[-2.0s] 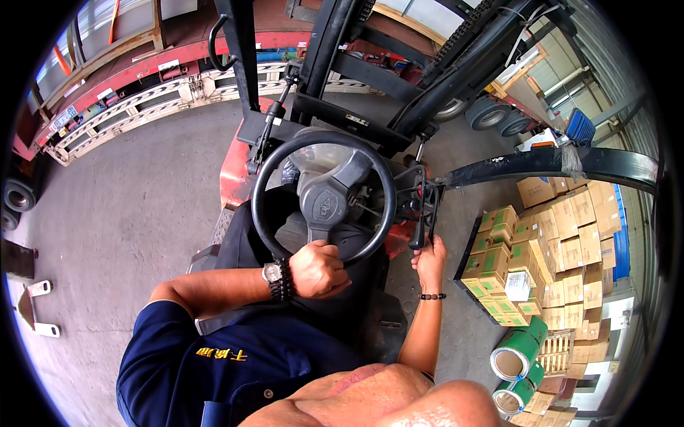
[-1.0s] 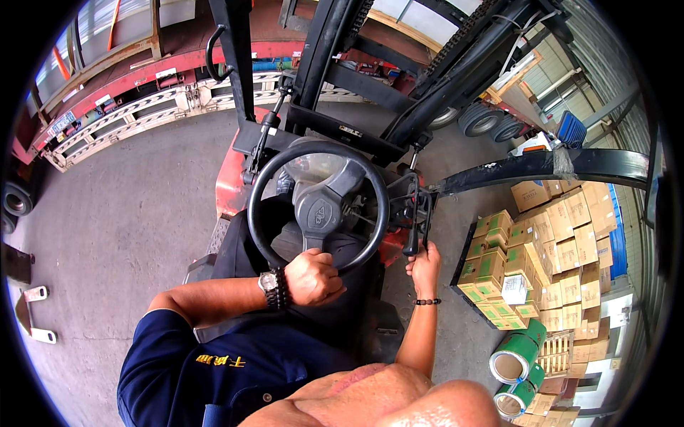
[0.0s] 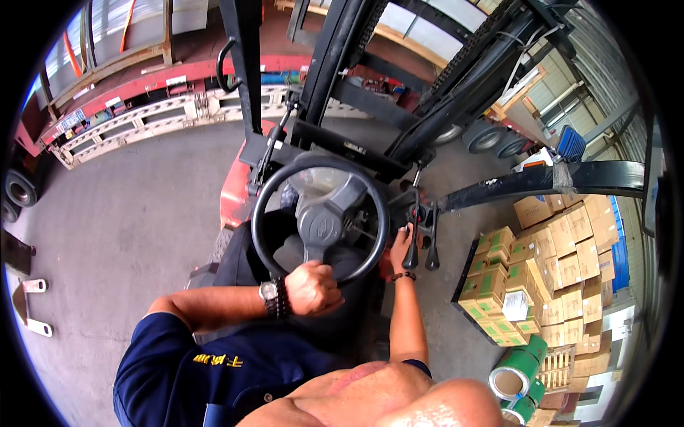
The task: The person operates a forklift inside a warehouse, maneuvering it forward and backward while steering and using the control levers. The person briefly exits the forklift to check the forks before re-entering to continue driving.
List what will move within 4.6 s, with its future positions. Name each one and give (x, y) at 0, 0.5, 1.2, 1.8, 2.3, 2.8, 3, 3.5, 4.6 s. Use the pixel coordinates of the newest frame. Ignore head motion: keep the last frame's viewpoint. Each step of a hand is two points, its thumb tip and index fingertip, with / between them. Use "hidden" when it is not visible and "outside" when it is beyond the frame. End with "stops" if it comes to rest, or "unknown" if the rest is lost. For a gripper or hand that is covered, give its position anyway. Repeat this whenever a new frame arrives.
black steering wheel: (321, 222) (317, 225) (308, 219) (311, 225) (310, 224) (321, 226) (324, 219) (312, 217) (321, 236)
black lift control lever: (411, 254) (411, 254) (407, 245) (411, 230) (409, 230) (413, 232) (414, 229) hidden (406, 244)
gear lever with round knob: (401, 240) (389, 280) (387, 291) (386, 303) stops
left hand: (338, 305)/(321, 301) (340, 310)/(322, 305) (394, 192)/(376, 192) (276, 197)/(259, 209) (276, 194)/(259, 208) (327, 169)/(307, 177) (361, 160)/(342, 166) (405, 235)/(391, 229) (301, 197)/(281, 204)
right hand: (402, 229)/(408, 224) (388, 270)/(390, 274) (384, 258)/(386, 257) (389, 237)/(401, 236) (388, 236)/(399, 240) (392, 238)/(403, 242) (393, 234)/(404, 238) (390, 237)/(399, 241) (391, 248)/(402, 253)

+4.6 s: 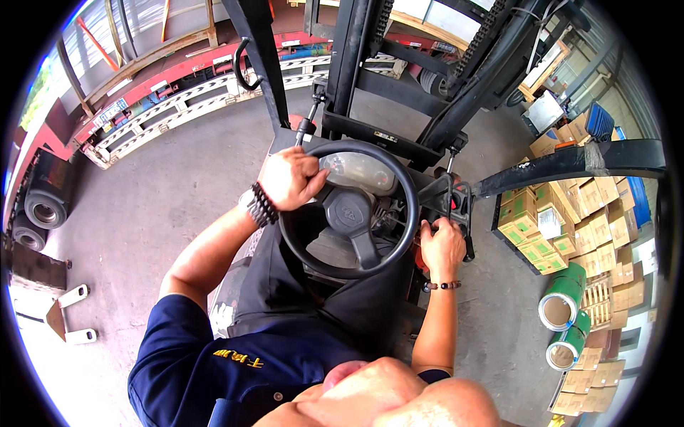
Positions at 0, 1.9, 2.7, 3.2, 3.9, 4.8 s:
left hand: (324, 171)/(304, 180) (337, 283)/(319, 278) (412, 283)/(396, 276) (406, 284)/(390, 278) (387, 291)/(372, 288) (332, 274)/(314, 275)

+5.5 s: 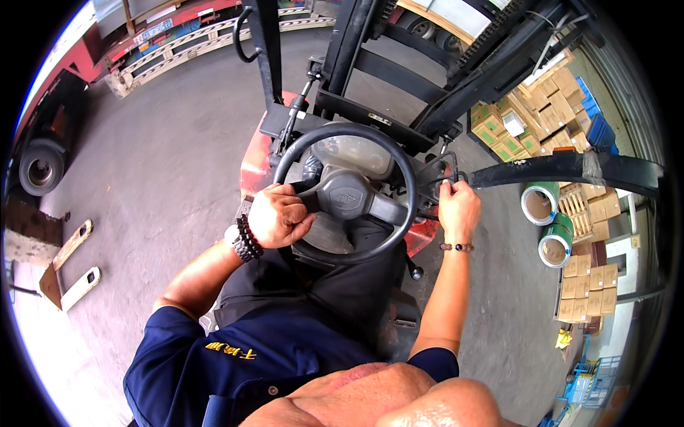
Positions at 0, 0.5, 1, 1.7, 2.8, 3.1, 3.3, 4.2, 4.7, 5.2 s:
black steering wheel: (345, 194) (348, 196) (343, 197) (348, 202) (348, 200) (349, 198) (356, 197) (361, 197) (358, 196) (354, 210)
black lift control lever: (452, 183) (458, 185) (455, 177) (458, 186) (456, 181) (458, 178) (461, 179) (458, 172) (461, 172) (462, 182)
left hand: (311, 217)/(293, 222) (315, 218)/(295, 223) (311, 218)/(290, 226) (315, 223)/(294, 228) (313, 222)/(294, 229) (315, 222)/(295, 227) (321, 220)/(300, 226) (323, 219)/(306, 226) (321, 219)/(304, 224) (318, 234)/(299, 240)

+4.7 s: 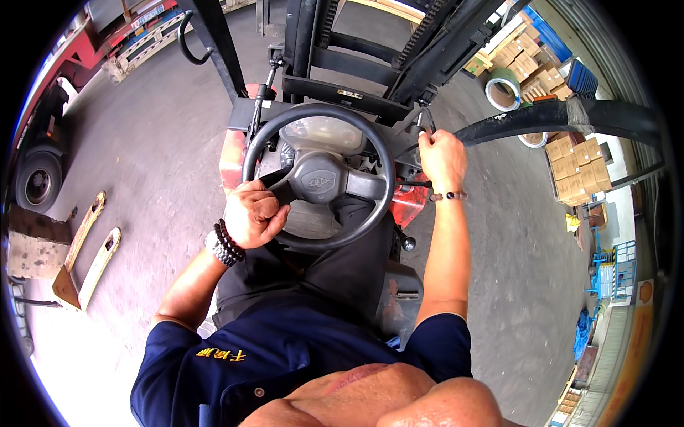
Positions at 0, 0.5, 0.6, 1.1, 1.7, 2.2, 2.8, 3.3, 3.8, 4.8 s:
black steering wheel: (318, 176) (316, 192) (315, 201) (310, 204) (312, 204) (307, 202) (316, 200) (302, 186) (308, 221) (306, 211)
black lift control lever: (431, 131) (433, 142) (434, 148) (432, 149) (433, 148) (429, 147) (429, 147) (419, 134) (437, 168) (424, 157)
left hand: (285, 208)/(268, 217) (284, 225)/(265, 235) (283, 236)/(263, 247) (282, 246)/(261, 257) (285, 249)/(264, 259) (281, 248)/(259, 258) (327, 287)/(304, 284) (405, 211)/(386, 208) (327, 149)/(306, 157) (309, 294)/(289, 291)
right hand: (422, 133)/(432, 145) (424, 142)/(436, 155) (427, 149)/(437, 161) (424, 152)/(434, 163) (425, 151)/(436, 162) (422, 150)/(432, 162) (422, 150)/(433, 162) (413, 140)/(426, 151) (427, 168)/(436, 177) (417, 162)/(427, 172)

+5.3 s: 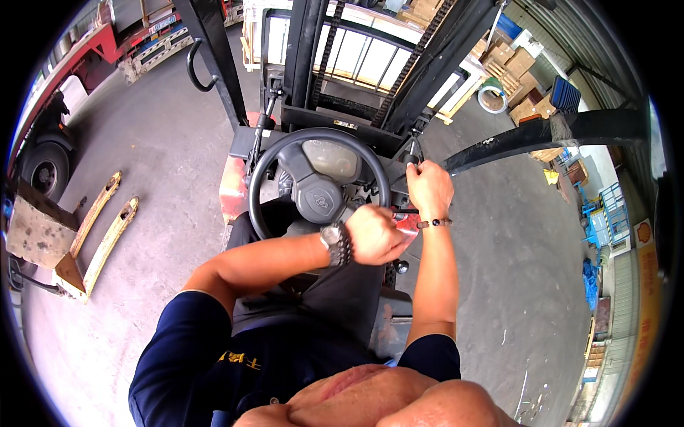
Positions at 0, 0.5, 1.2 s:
left hand: (400, 245)/(384, 241) (352, 128)/(333, 139) (327, 136)/(308, 148)

